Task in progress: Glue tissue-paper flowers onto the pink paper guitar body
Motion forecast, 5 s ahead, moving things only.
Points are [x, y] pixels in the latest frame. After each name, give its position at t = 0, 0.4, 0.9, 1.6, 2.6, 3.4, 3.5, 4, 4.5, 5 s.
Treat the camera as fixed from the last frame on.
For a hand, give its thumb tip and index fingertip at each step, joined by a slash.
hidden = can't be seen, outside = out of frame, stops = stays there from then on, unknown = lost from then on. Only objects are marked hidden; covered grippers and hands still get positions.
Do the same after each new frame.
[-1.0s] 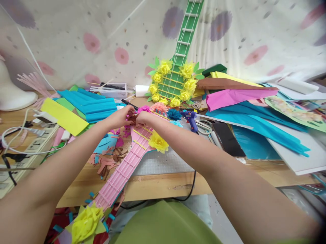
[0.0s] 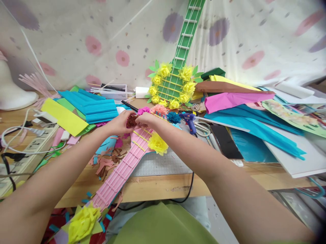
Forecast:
blue hot glue gun: [189, 120] [189, 120] [189, 120] [189, 120] [191, 119] [187, 106] [183, 111] [173, 117] stops
left hand: [135, 128]/[136, 116] [136, 126]/[139, 110] [129, 118]/[132, 106] [152, 125]/[150, 126] [153, 120]/[152, 120] [151, 123]/[147, 109] [152, 123]/[147, 110] [155, 124]/[145, 112] stops
right hand: [137, 125]/[137, 123] [139, 124]/[140, 121] [161, 118]/[163, 114] [176, 124]/[179, 125] [186, 125]/[190, 123] [181, 113]/[180, 115] [175, 117]/[174, 117] [167, 123]/[166, 122] stops

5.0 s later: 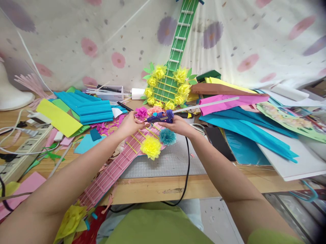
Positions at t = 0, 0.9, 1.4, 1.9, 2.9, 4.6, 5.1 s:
blue hot glue gun: [162, 118] [183, 118] [182, 122] stops
left hand: [148, 126]/[140, 114] [131, 113]/[124, 101] [127, 112]/[123, 104] [135, 110]/[132, 101] [133, 123]/[127, 105] [130, 122]/[126, 106] [132, 128]/[129, 109]
right hand: [158, 124]/[157, 122] [178, 120]/[181, 122] [183, 129]/[187, 129] [138, 114]/[140, 113] [138, 122]/[145, 116] unknown

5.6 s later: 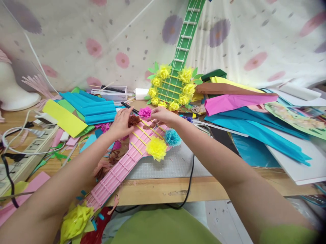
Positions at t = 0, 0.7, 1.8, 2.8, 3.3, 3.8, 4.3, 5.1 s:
left hand: [133, 126]/[134, 109] [149, 124]/[144, 125] [150, 126]/[149, 123] [146, 123]/[143, 116] [145, 123]/[142, 116] [147, 124]/[143, 117] [142, 121]/[140, 117] [151, 122]/[143, 117]

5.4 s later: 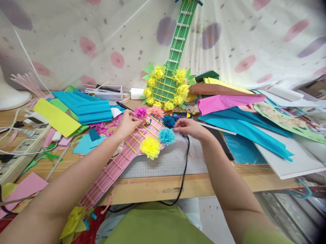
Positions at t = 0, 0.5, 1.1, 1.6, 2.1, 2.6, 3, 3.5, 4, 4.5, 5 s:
blue hot glue gun: [178, 119] [181, 122] [171, 113] [164, 115] [164, 114] [164, 115] [164, 115] [165, 114] [190, 113] [181, 121] [179, 122]
left hand: [143, 121]/[134, 115] [143, 120]/[134, 114] [146, 120]/[136, 114] [144, 120]/[135, 114] [144, 121]/[135, 114] [144, 121]/[135, 115] [145, 120]/[135, 114] [144, 121]/[136, 115] [130, 113]/[119, 108] [119, 118]/[110, 113] [129, 115]/[122, 113]
right hand: [172, 129]/[176, 128] [177, 125]/[180, 126] [168, 118]/[173, 122] [161, 120]/[164, 122] [161, 120]/[163, 122] [161, 120]/[164, 122] [161, 120]/[164, 123] [161, 119]/[166, 123] [184, 115]/[185, 119] [177, 124]/[182, 124] [147, 125]/[152, 126]

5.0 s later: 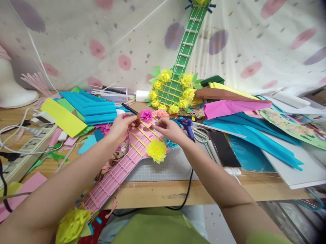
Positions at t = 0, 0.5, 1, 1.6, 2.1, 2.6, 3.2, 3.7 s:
left hand: [137, 117]/[130, 115] [123, 125]/[115, 124] [132, 129]/[126, 129] [134, 128]/[129, 127] [135, 126]/[129, 126] [134, 126]/[132, 126] [130, 124]/[130, 125] [131, 126]/[127, 125]
right hand: [154, 127]/[159, 129] [130, 129]/[123, 119] [131, 125]/[130, 114] [134, 124]/[131, 115] [133, 123]/[131, 115] [136, 131]/[130, 115] [135, 126]/[129, 116] [134, 129]/[131, 116]

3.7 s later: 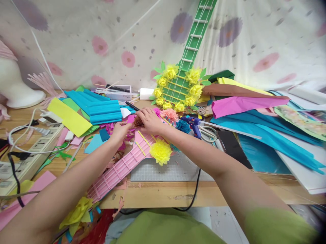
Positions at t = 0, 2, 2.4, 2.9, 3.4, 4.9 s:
blue hot glue gun: [194, 125] [194, 125] [195, 124] [197, 119] [184, 118] [209, 113]
right hand: [139, 128]/[135, 115] [201, 131]/[203, 130] [191, 127]/[193, 126] [192, 120]/[193, 120] [178, 125]/[184, 129] [201, 115]/[200, 120]

